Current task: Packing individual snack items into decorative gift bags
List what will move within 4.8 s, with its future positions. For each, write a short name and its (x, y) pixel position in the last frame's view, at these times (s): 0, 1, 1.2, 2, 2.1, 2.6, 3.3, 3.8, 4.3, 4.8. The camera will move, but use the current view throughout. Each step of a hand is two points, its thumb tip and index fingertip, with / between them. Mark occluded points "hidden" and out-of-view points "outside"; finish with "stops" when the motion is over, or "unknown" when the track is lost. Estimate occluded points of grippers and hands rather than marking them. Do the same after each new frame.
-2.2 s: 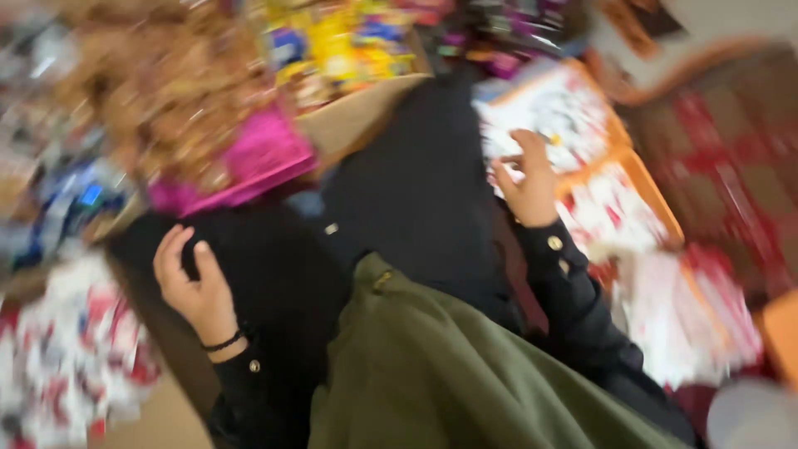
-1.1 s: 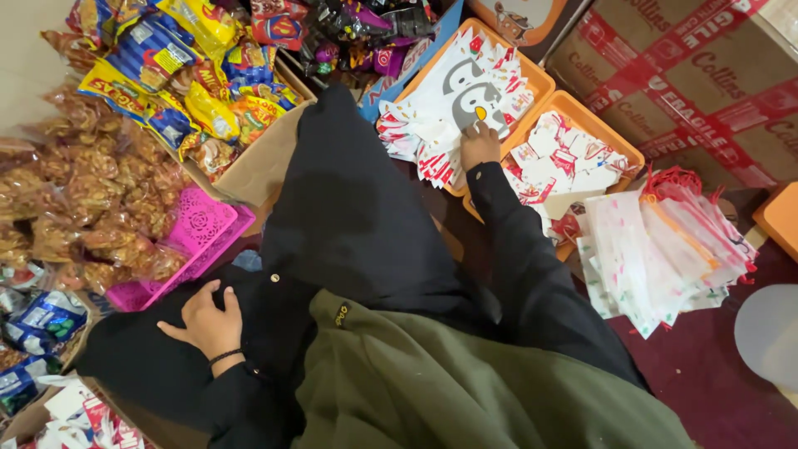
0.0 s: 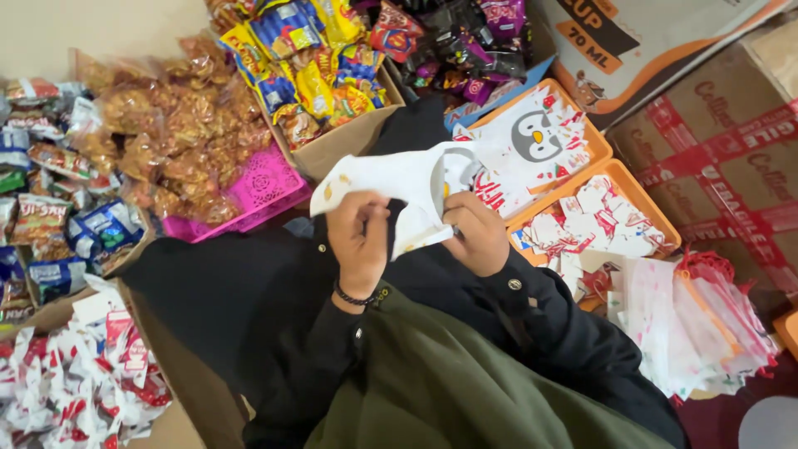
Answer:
white penguin gift bag: (405, 190) (312, 197) (305, 200) (94, 236) (77, 247) (71, 245) (137, 197) (157, 191) (194, 199) (210, 194)
clear packet of brown crackers: hidden hidden hidden (211, 143) (211, 143) (215, 170) (246, 198) (247, 207) (241, 191) hidden
left hand: (378, 206)/(387, 201) (347, 206)/(315, 155) (336, 216)/(326, 171) (164, 252)/(102, 236) (151, 266)/(86, 247) (146, 260)/(66, 240) (211, 217)/(166, 163) (241, 213)/(183, 164) (247, 222)/(209, 172) (247, 232)/(220, 176)
right hand: (432, 224)/(445, 225) (382, 226)/(388, 189) (349, 193)/(353, 171) (254, 191)/(249, 180) (239, 201)/(222, 180) (225, 167)/(220, 139) (233, 181)/(209, 169) (242, 205)/(229, 183) (248, 203)/(246, 193) (263, 215)/(245, 188)

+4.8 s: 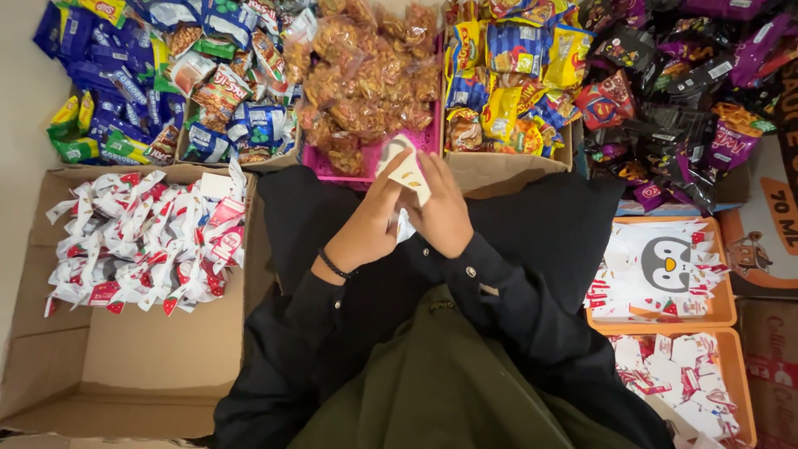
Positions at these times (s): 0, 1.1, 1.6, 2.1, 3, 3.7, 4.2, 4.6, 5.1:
white penguin gift bag: (403, 178) (413, 169) (405, 159) (401, 168) (401, 208) (389, 209) (393, 209) (358, 204) (325, 186)
clear packet of brown crackers: hidden (392, 183) (386, 167) (383, 172) hidden hidden hidden hidden hidden
white and orange peanut packet: (219, 97) (219, 97) (228, 98) (202, 99) (373, 230) (363, 221) (352, 217) (343, 213) (316, 189)
left hand: (395, 218)/(416, 165) (390, 212)/(371, 179) (233, 109)/(199, 112) (219, 108)/(195, 113) (386, 235)/(360, 218) (372, 232)/(362, 212) (373, 238)/(351, 217) (325, 223)/(287, 195) (169, 159)/(154, 151)
right hand: (405, 205)/(409, 175) (432, 135)/(423, 147) (429, 129)/(423, 140) (426, 131)/(418, 141) (391, 190)/(394, 211) (368, 215)/(381, 239) (358, 218)/(369, 236) (375, 183)/(372, 194) (345, 143)/(344, 147)

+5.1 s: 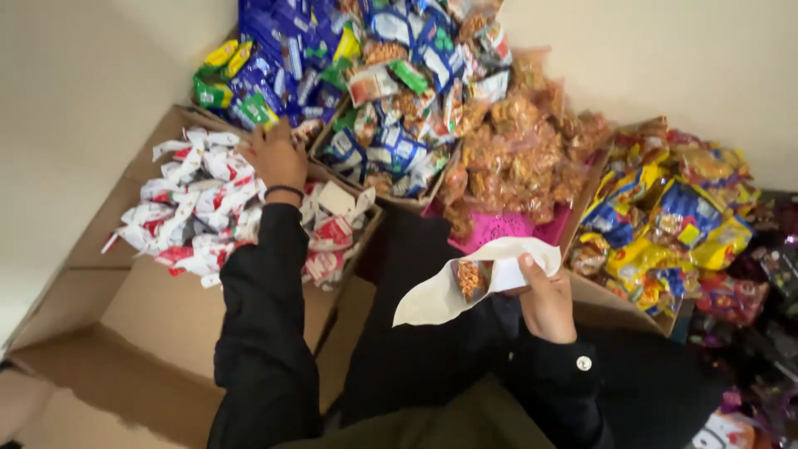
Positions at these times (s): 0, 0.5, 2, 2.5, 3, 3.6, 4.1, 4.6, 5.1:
white penguin gift bag: (480, 281) (476, 246) outside outside outside outside outside outside outside
white and orange peanut packet: (470, 279) (455, 237) hidden outside outside outside outside hidden hidden
small blue snack packet: (312, 102) (307, 89) (574, 445) outside outside hidden hidden hidden hidden
left hand: (300, 143)/(290, 129) (323, 108)/(308, 92) (584, 443)/(593, 437) outside/(603, 429) outside/(679, 446) outside outside outside outside
right hand: (525, 254)/(520, 255) (520, 229)/(512, 228) outside outside outside outside outside outside outside

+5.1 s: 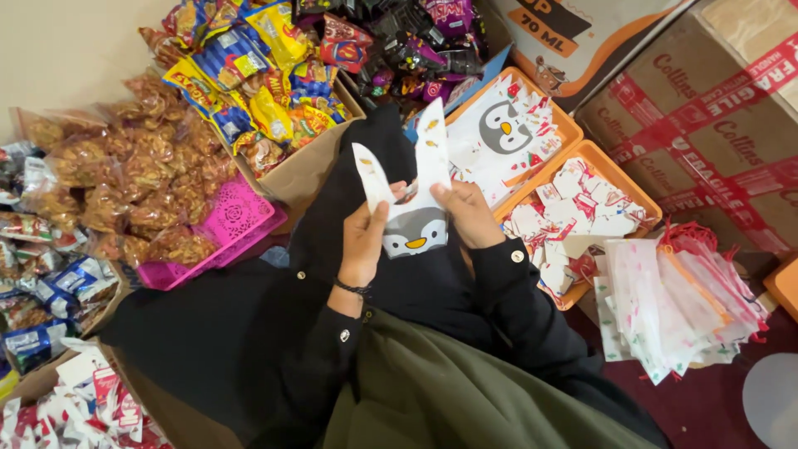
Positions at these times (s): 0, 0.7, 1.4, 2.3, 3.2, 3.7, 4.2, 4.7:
white penguin gift bag: (413, 218) (410, 216) (403, 225) (391, 251) (384, 254) (384, 252) (390, 240) (388, 210)
paper gift tag with red string: hidden hidden (594, 167) (491, 154) (454, 153) (421, 169) (423, 168) (402, 193)
left hand: (393, 202)/(401, 191) (390, 190)/(394, 188) (384, 198)/(388, 197) (371, 226)/(379, 223) (363, 234)/(371, 228) (372, 235)/(377, 235) (378, 230)/(380, 232) (422, 217)/(382, 163)
right hand: (432, 186)/(423, 189) (551, 216)/(571, 208) (597, 171)/(602, 172) (501, 172)/(468, 130) (446, 167)/(436, 144) (449, 178)/(412, 168) (420, 181)/(414, 154) (419, 193)/(408, 178)

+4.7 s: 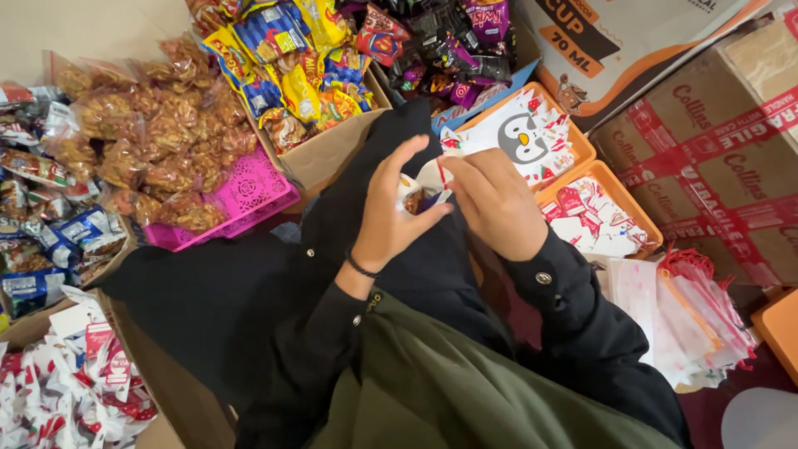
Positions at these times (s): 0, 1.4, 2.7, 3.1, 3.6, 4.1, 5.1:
white penguin gift bag: (421, 190) (409, 208) (416, 221) (405, 241) (407, 206) (394, 190) (131, 428)
paper gift tag with red string: (436, 175) (438, 175) (439, 249) (441, 255) hidden hidden hidden
left hand: (452, 201)/(423, 143) (390, 198)/(389, 186) (405, 215)/(409, 215) (400, 182)/(415, 188) (381, 173)/(396, 172) (373, 183)/(361, 156) (150, 423)/(131, 440)
right hand: (453, 178)/(445, 161) (463, 192)/(489, 137) (430, 184)/(427, 170) (425, 210)/(411, 205) (463, 194)/(446, 185) (426, 198)/(447, 179) (416, 142)/(417, 126)

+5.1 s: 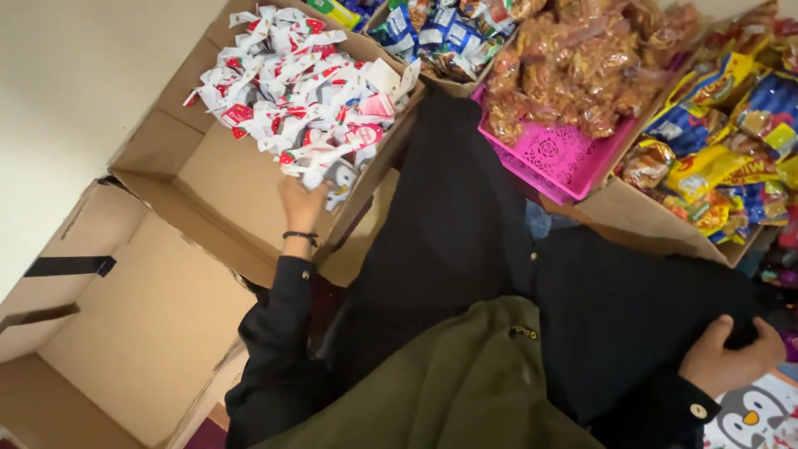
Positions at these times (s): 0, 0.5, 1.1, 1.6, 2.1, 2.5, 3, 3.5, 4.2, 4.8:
white penguin gift bag: (327, 172) (342, 157) (342, 162) hidden hidden hidden hidden hidden hidden hidden
white penguin gift bag: (751, 419) (751, 419) (751, 419) (751, 419) (751, 419) (743, 426) outside outside outside (706, 288)
left hand: (329, 180)/(310, 171) (339, 164)/(309, 151) (449, 160)/(453, 150) (511, 191)/(518, 182) (514, 193)/(520, 183) (514, 196)/(520, 184) (631, 277)/(650, 269) (773, 390)/(793, 396) (744, 353)/(791, 339) (672, 264)/(729, 235)
right hand: (731, 321)/(761, 320) (744, 319)/(771, 319) (734, 324)/(758, 329) outside (686, 417)/(705, 411) (690, 407)/(689, 407) outside (744, 418)/(761, 444) (749, 398)/(743, 381) (653, 290)/(712, 254)

